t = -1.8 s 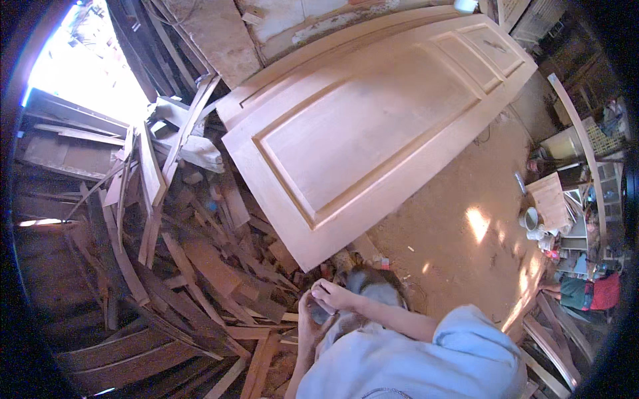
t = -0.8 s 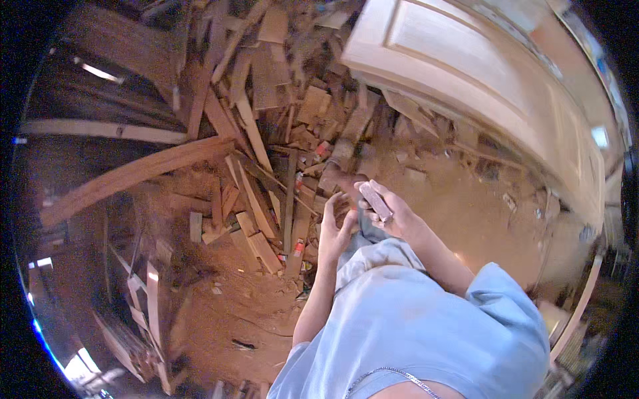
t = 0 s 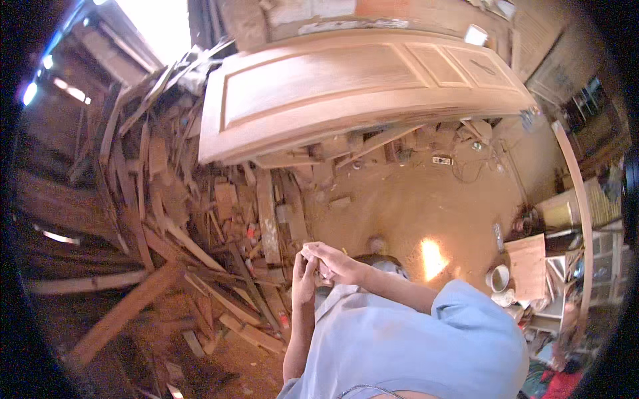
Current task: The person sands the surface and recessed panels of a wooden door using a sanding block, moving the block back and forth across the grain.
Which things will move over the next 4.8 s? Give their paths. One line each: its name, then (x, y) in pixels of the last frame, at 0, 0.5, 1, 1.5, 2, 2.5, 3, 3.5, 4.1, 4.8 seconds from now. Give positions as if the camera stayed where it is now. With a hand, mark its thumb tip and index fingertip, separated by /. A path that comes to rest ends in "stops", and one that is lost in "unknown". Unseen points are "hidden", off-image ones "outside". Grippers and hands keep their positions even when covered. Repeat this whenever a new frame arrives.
sanding block wrapped in sandpaper: (318, 263) (399, 210) (421, 172) (446, 110) (408, 51) (377, 48) (352, 47) (334, 47) stops
left hand: (316, 257)/(316, 248) (394, 206)/(397, 202) (403, 170)/(397, 170) (371, 96)/(366, 97) (308, 130)/(290, 138) (305, 134)/(288, 151) (305, 140)/(287, 153) (309, 140)/(292, 150) (307, 131)/(292, 142) (307, 131)/(291, 144)
right hand: (312, 249)/(303, 252) (400, 198)/(391, 204) (420, 162)/(412, 169) (449, 104)/(443, 107) (407, 49)/(403, 50) (379, 50)/(376, 45) (356, 50)/(353, 46) (338, 48)/(333, 44) stops

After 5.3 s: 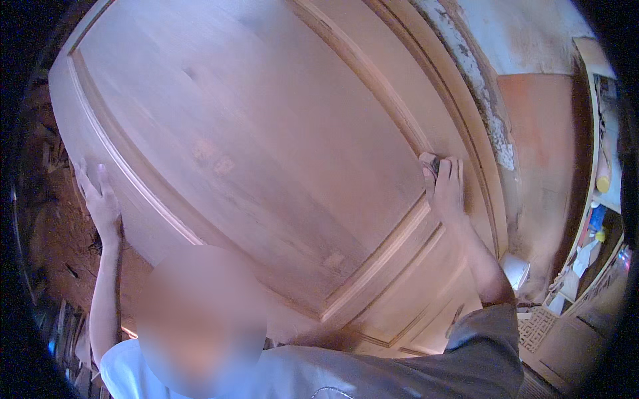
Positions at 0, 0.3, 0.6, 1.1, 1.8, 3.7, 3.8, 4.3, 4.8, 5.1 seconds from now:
sanding block wrapped in sandpaper: (432, 165) (360, 51) (432, 161) (325, 19) (304, 6) outside outside outside outside (422, 143)
right hand: (427, 167)/(438, 156) (360, 65)/(372, 56) (423, 164)/(436, 154) (319, 25)/(333, 20) (296, 11)/(311, 5) outside outside outside outside (410, 143)/(424, 136)

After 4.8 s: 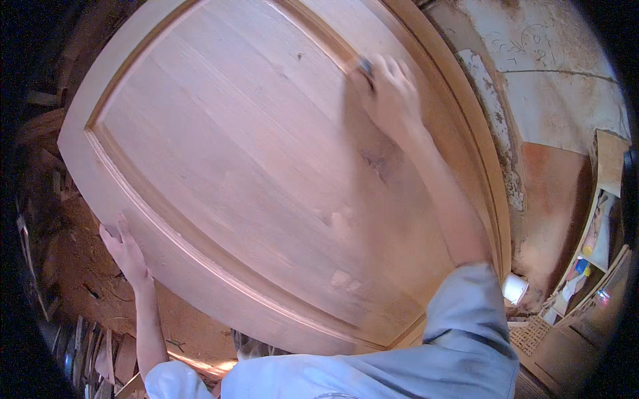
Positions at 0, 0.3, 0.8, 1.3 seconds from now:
sanding block wrapped in sandpaper: (362, 68) (463, 229) (468, 246) (402, 113)
right hand: (358, 76)/(373, 67) (455, 229)/(465, 222) (462, 247)/(473, 241) (394, 120)/(408, 110)

